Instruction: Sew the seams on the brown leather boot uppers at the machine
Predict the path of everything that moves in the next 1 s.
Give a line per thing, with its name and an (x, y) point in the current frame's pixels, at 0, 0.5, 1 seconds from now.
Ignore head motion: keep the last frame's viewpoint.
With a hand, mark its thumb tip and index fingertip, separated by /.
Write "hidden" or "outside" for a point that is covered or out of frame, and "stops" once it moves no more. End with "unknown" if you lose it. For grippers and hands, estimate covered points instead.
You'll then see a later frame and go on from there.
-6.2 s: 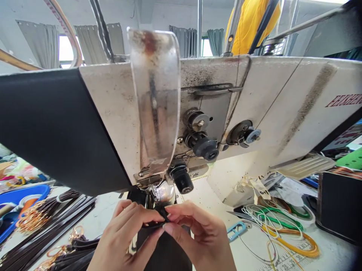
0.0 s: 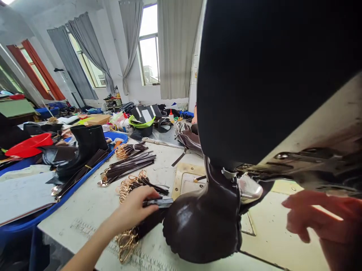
metal thread snips: (160, 202) (142, 183) (142, 183)
brown leather strap with gold clasp: hidden (144, 200) (140, 209)
left hand: (156, 204)/(159, 198) (152, 203)/(151, 196) (142, 188)/(142, 191)

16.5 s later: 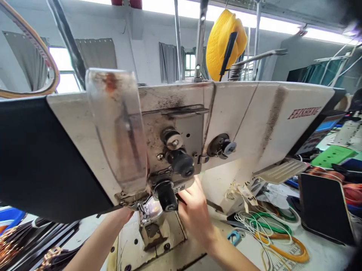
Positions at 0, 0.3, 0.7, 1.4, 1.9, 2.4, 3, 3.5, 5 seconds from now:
dark brown leather boot upper: hidden (190, 204) (153, 232) (152, 237) (151, 236) (152, 240) (158, 240) (155, 242) (135, 245)
right hand: (182, 200)/(168, 192) (165, 220)/(150, 211) (155, 235)/(148, 213) (169, 228)/(152, 225) (169, 227)/(160, 226) (164, 225)/(150, 221) (171, 223)/(152, 208) (164, 227)/(156, 228) outside/(146, 264)

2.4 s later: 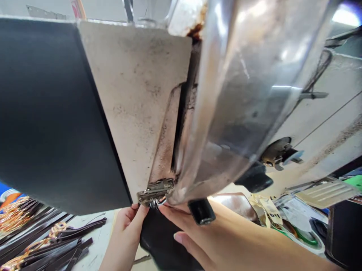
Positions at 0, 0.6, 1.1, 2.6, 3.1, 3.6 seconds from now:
dark brown leather boot upper: (164, 242) (169, 244) (167, 246) (147, 246) (150, 245) (152, 242)
left hand: (154, 199)/(153, 207) (157, 209)/(156, 231) (156, 205)/(153, 226) unknown
right hand: (179, 230)/(164, 222) (186, 228)/(166, 207) (179, 232)/(169, 230) outside/(158, 270) outside outside/(159, 269)

